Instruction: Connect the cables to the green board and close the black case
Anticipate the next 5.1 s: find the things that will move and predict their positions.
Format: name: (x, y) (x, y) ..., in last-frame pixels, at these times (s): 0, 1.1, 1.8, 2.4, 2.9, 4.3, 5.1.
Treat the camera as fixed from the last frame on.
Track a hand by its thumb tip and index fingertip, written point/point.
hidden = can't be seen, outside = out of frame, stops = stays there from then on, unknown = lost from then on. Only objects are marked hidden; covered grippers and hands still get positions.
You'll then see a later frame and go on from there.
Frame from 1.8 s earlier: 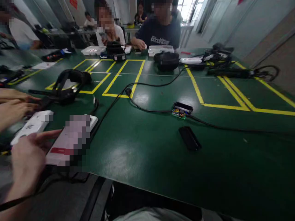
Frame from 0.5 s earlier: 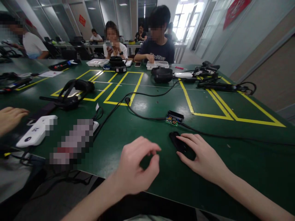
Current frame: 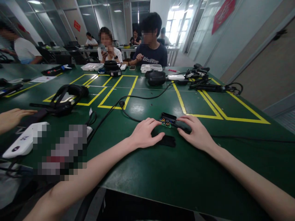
green circuit board: (166, 123) (161, 132) (160, 129) (160, 130) (161, 137) stops
black case bottom half: (166, 141) (165, 140) (162, 138) stops
short black cable with plug: (130, 118) (128, 123) (125, 116) (124, 115) (125, 118) (124, 121) (124, 120)
long black cable: (235, 139) (229, 138) (241, 136) stops
left hand: (163, 134)/(161, 127) (153, 131)/(154, 132) (150, 128)/(148, 128) (149, 129)/(146, 129) (149, 134)/(146, 136) (151, 132)/(147, 136) (151, 133)/(153, 119)
right hand: (178, 128)/(174, 123) (169, 145)/(166, 134) (171, 131)/(168, 131) (172, 131)/(169, 132) (173, 137)/(169, 137) (167, 140)/(169, 139) (164, 126)/(164, 120)

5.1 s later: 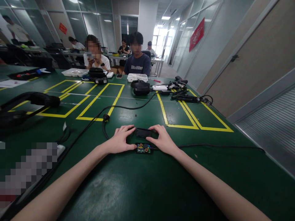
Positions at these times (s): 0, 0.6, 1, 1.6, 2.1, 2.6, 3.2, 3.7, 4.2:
black case lid: (144, 133) (144, 141) (142, 144) (142, 147) (143, 146) (143, 147) (144, 148) (143, 148) (138, 146)
left hand: (134, 147)/(137, 131) (135, 147)/(139, 140) (133, 149)/(137, 143) (134, 154)/(137, 145) (135, 153)/(136, 147) (140, 151)/(139, 147) (141, 154)/(141, 147) (142, 153)/(144, 143) (146, 153)/(142, 153)
right hand: (147, 138)/(147, 132) (149, 144)/(148, 140) (150, 150)/(149, 148) (150, 154)/(152, 152) (149, 154)/(149, 149) (145, 152)/(144, 147) (145, 156)/(141, 145) (148, 152)/(141, 144) (150, 155)/(140, 149)

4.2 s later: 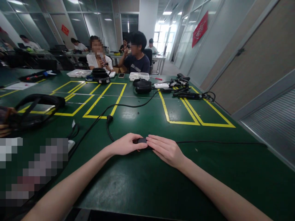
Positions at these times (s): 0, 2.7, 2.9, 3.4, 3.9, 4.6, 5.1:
green circuit board: hidden (210, 122) (212, 122) (202, 122) (192, 122) (149, 150) (148, 147)
black case bottom half: (142, 144) hidden (208, 122) (210, 123) (186, 123) (147, 164) (147, 164)
black case lid: (142, 141) (214, 117) (216, 119) hidden hidden (145, 144) (147, 135)
short black cable with plug: (109, 134) (199, 109) (200, 109) (195, 109) (190, 108) (121, 127) (119, 127)
long black cable: (213, 142) (268, 154) (269, 155) (258, 149) (247, 143) (215, 142) (213, 141)
left hand: (149, 146)/(145, 147) (144, 142)/(145, 144) (144, 142)/(145, 145) (144, 142)/(144, 145) (144, 142)/(144, 144) (147, 162)/(148, 145) (144, 151)/(147, 143)
right hand: (153, 148)/(143, 143) (217, 119)/(218, 120) (219, 119)/(220, 120) unknown

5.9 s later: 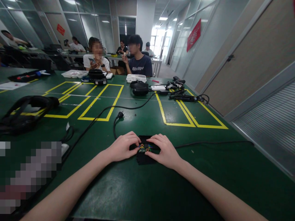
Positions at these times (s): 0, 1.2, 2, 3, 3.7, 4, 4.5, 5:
green circuit board: (145, 148) (144, 144) (145, 154) (145, 148) stops
black case bottom half: (146, 159) (145, 157) (145, 157) (145, 150) stops
left hand: (138, 149)/(137, 151) (137, 144)/(137, 144) (133, 153)/(133, 153) (135, 147)/(134, 151) (138, 144)/(135, 147) (138, 144)/(136, 135) (138, 144)/(138, 140) (138, 145)/(138, 134)
right hand: (146, 152)/(146, 143) (155, 145)/(154, 146) (156, 152)/(152, 152) (153, 151)/(152, 149) (153, 146)/(155, 152) (153, 144)/(151, 144) (154, 141)/(148, 140) (152, 141)/(148, 134)

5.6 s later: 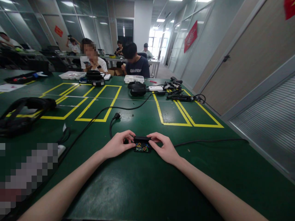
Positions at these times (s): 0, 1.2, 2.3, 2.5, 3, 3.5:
black case lid: (142, 140) (142, 145) (139, 144) (141, 146) (140, 146) (145, 149)
left hand: (136, 144)/(136, 139) (136, 151)/(135, 146) (143, 149)/(141, 145) (144, 151)/(140, 151) (143, 152)/(141, 146) (141, 147)/(142, 147)
right hand: (150, 141)/(146, 139) (149, 155)/(144, 147) (148, 152)/(141, 148) (147, 153)/(141, 149) (146, 150)/(143, 147) (145, 154)/(143, 148)

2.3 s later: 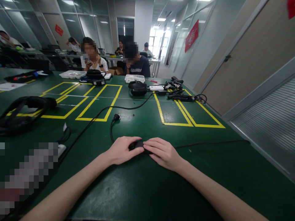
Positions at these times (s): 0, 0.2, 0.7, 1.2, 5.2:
black case bottom half: (141, 148) (143, 150) (142, 150) (145, 153) (178, 126)
black case lid: (140, 144) (143, 146) (142, 146) (147, 149) hidden
short black cable with plug: (112, 133) (111, 133) (110, 132) (110, 132) (185, 110)
long black cable: (206, 143) (206, 143) (207, 143) (207, 144) (234, 142)
left hand: (144, 149)/(141, 145) (145, 151)/(141, 151) (144, 152)/(142, 146) (142, 147)/(143, 147) (138, 149)/(125, 153)
right hand: (149, 152)/(142, 148) (149, 153)/(142, 149) (147, 150)/(144, 147) (146, 154)/(144, 148) (177, 129)/(177, 124)

